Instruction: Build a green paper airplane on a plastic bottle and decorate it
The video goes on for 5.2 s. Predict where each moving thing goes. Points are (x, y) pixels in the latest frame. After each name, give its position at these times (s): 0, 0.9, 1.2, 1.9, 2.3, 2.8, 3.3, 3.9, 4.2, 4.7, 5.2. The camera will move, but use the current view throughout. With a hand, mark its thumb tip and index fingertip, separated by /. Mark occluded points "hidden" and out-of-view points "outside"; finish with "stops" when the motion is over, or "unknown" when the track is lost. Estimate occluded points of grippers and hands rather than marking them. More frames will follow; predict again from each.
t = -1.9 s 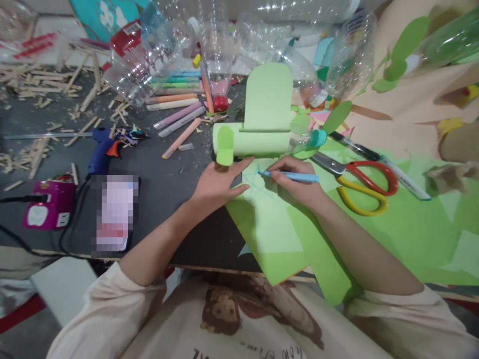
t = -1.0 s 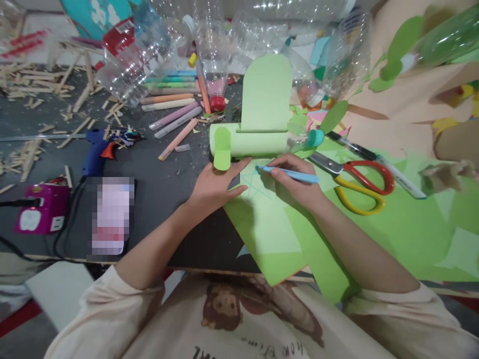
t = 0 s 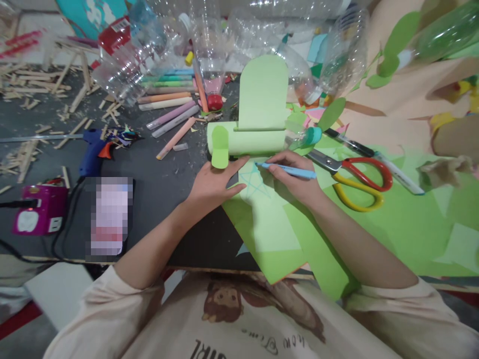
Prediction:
light blue marker pen: (287, 170) (287, 169) (289, 171) (295, 175) (269, 183) (270, 183) (272, 183) (272, 181) stops
right hand: (265, 167)/(268, 169) (268, 168)/(268, 169) (271, 171)/(271, 173) (274, 167)/(274, 174) (251, 183)/(249, 182) (252, 183)/(251, 184) (253, 183)/(252, 184) (254, 183)/(255, 184) (255, 183)/(256, 186) (254, 182)/(259, 185) (257, 179)/(259, 182)

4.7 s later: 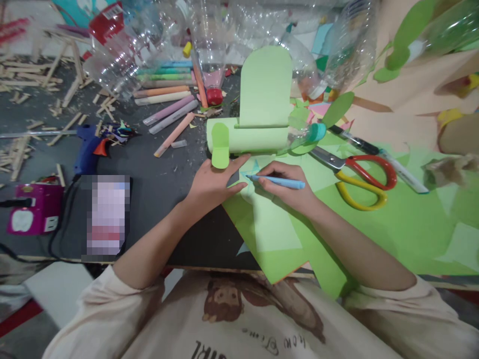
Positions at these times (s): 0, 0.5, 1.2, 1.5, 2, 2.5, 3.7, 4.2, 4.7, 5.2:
right hand: (255, 180)/(260, 184) (258, 178)/(260, 180) (262, 170)/(263, 181) (256, 178)/(255, 180) (256, 183)/(256, 185) (259, 179)/(260, 183) (260, 180)/(260, 183) (261, 180)/(261, 182) stops

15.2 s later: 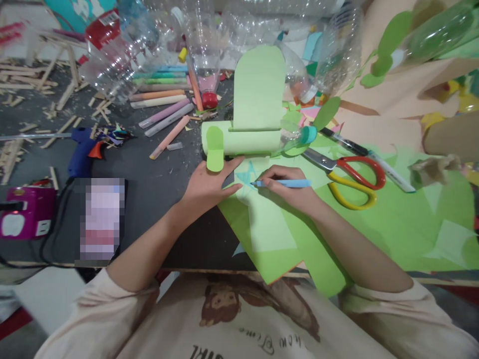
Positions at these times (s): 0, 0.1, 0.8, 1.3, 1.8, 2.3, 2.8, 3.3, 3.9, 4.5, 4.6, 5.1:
light blue marker pen: (281, 183) (283, 182) (280, 179) (282, 178) (284, 178) (283, 176) (284, 178) (282, 182) (281, 178) (285, 192) (284, 196) (286, 192)
right hand: (265, 183)/(264, 189) (264, 183)/(264, 189) (259, 177)/(259, 180) (261, 175)/(261, 180) (266, 175)/(265, 181) (265, 174)/(263, 179) (265, 176)/(264, 181) (261, 180)/(264, 187) (260, 177)/(261, 180) (258, 190)/(261, 187) (259, 192)/(262, 192) (262, 189)/(266, 192)

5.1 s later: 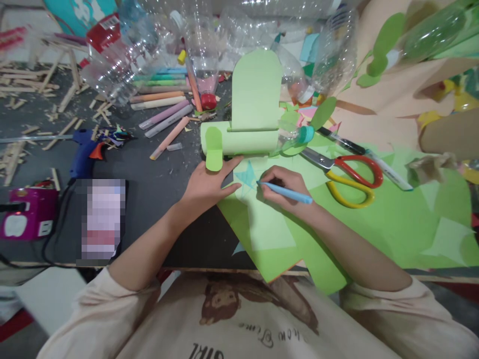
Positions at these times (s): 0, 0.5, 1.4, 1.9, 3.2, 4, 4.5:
light blue marker pen: (285, 191) (283, 192) (284, 187) (282, 189) (283, 185) (290, 181) (284, 185)
right hand: (261, 188)/(265, 191) (260, 189)/(263, 192) (259, 186)/(263, 189) (258, 188)/(261, 191) (260, 183)/(264, 186) (266, 175)/(265, 170) (262, 181)/(263, 181)

